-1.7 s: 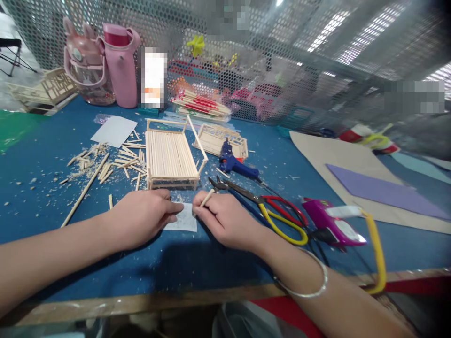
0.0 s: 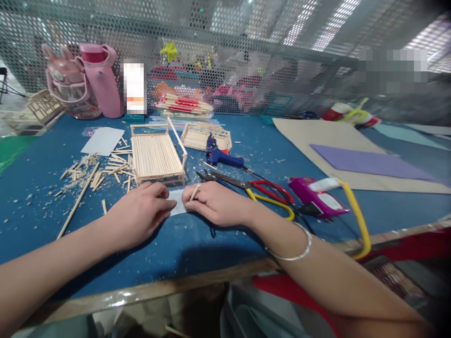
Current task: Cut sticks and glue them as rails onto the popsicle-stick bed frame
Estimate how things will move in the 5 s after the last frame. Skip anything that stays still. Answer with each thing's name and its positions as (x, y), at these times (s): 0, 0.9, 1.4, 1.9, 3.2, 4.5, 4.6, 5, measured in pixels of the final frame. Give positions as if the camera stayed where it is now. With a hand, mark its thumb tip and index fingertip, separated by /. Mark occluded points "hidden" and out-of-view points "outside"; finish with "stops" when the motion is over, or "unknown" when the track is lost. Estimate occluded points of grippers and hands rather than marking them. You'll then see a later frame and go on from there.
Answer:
short wooden stick: (193, 195) (200, 196) (196, 197) (195, 198) (201, 182) (186, 200) (192, 197) (195, 196)
right hand: (185, 205)/(187, 215) (189, 206)/(191, 215) (189, 205)/(191, 215) (189, 205)/(190, 214) (210, 199)/(199, 175) (185, 207)/(185, 217) (186, 207)/(186, 218) (187, 205)/(189, 216)

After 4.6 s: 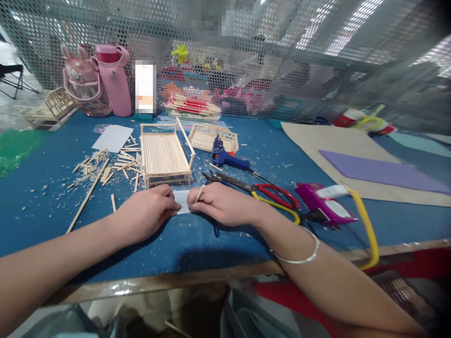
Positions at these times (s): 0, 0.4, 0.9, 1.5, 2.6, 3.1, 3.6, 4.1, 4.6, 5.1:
short wooden stick: (198, 196) (201, 196) (202, 176) (164, 157) (170, 162) stops
white sandpaper strip: (179, 201) (181, 202) (166, 204) stops
left hand: (175, 207)/(180, 213) (175, 208)/(180, 213) (162, 178)/(169, 176) (137, 155)/(146, 157) (146, 163)/(150, 167) (146, 163)/(148, 166) (142, 158)/(149, 166) (135, 155)/(144, 162) (145, 162)/(147, 165) (144, 163)/(146, 167)
right hand: (192, 205)/(192, 216) (193, 204)/(194, 215) (201, 182)/(202, 190) (183, 161)/(180, 160) (204, 160)/(201, 148) (189, 162)/(186, 161) (188, 160)/(188, 162) (188, 160)/(189, 162) (195, 164)/(190, 158) (188, 164)/(189, 163)

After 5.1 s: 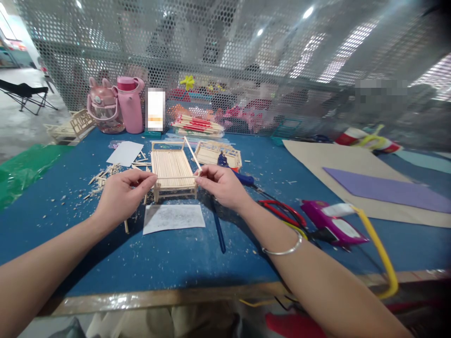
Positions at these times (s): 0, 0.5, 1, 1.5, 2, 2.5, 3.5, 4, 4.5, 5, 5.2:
short wooden stick: (176, 177) (174, 177) (175, 177) (176, 177) (177, 188) (191, 201) (207, 212) (205, 210) (205, 204) (205, 209) (206, 210)
white sandpaper strip: (174, 217) (174, 217) (174, 217) (174, 217) (174, 217) (174, 217) (188, 214) (188, 214) (194, 221) (191, 219) (190, 219)
left hand: (155, 178)/(156, 181) (146, 165)/(153, 174) (155, 176)/(157, 180) (154, 174)/(157, 179) (150, 187)/(157, 182) (171, 204)/(181, 192) (184, 224)/(192, 229) (185, 224)/(191, 229) (188, 221)/(193, 221) stops
right hand: (195, 179)/(195, 179) (195, 177)/(196, 178) (195, 176)/(196, 179) (195, 177)/(196, 179) (199, 186)/(200, 174) (192, 211)/(200, 219) (198, 218)/(199, 231) (197, 217)/(201, 227) (200, 215)/(199, 222) (198, 221)/(200, 231) (199, 221)/(201, 232)

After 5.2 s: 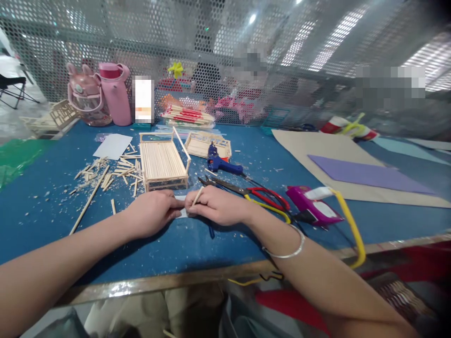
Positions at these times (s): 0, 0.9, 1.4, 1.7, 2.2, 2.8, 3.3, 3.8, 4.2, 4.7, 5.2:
short wooden stick: (196, 199) (195, 195) (194, 198) (195, 197) (202, 183) (197, 188) (201, 184) (198, 187) (201, 196) (195, 191) (206, 188)
left hand: (181, 211)/(184, 212) (180, 211)/(186, 210) (180, 211)/(184, 211) (180, 211)/(184, 212) (179, 210)/(185, 205) (179, 210)/(182, 210) (180, 212)/(187, 213) (178, 217)/(182, 216) (178, 218)/(181, 218) (178, 218)/(177, 222) (178, 217)/(177, 221)
right hand: (189, 209)/(191, 220) (187, 206)/(191, 213) (186, 208)/(189, 217) (187, 208)/(191, 217) (194, 191)/(198, 199) (189, 194)/(194, 204) (193, 191)/(198, 199) (189, 194)/(191, 202) (190, 203)/(191, 209) (190, 196)/(185, 203) (193, 196)/(192, 206)

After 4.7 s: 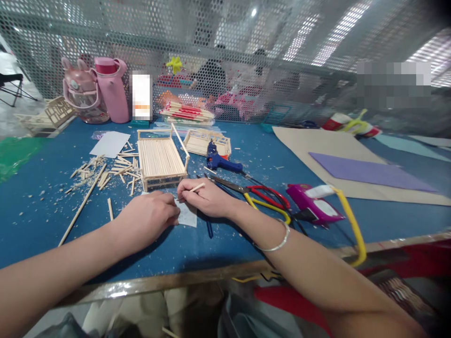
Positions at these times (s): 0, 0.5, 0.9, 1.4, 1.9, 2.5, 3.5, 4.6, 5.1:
short wooden stick: (193, 190) (205, 186) (201, 188) (196, 189) (204, 186) (202, 188) (183, 173) (165, 168) (168, 164)
white sandpaper strip: (183, 215) (183, 214) (183, 213) (183, 214) (185, 215) (185, 215) (169, 209) stops
left hand: (176, 217)/(175, 221) (176, 216)/(175, 220) (176, 216)/(175, 220) (177, 217)/(177, 219) (178, 218)/(178, 219) (178, 217)/(178, 219) (163, 180)/(162, 180) (145, 166)/(147, 167) (146, 164)/(148, 166)
right hand: (188, 194)/(183, 202) (191, 194)/(190, 205) (189, 196)/(187, 206) (189, 195)/(188, 205) (191, 196)/(193, 208) (192, 197)/(194, 209) (199, 172)/(200, 172) (183, 170)/(178, 167) (190, 165)/(187, 157)

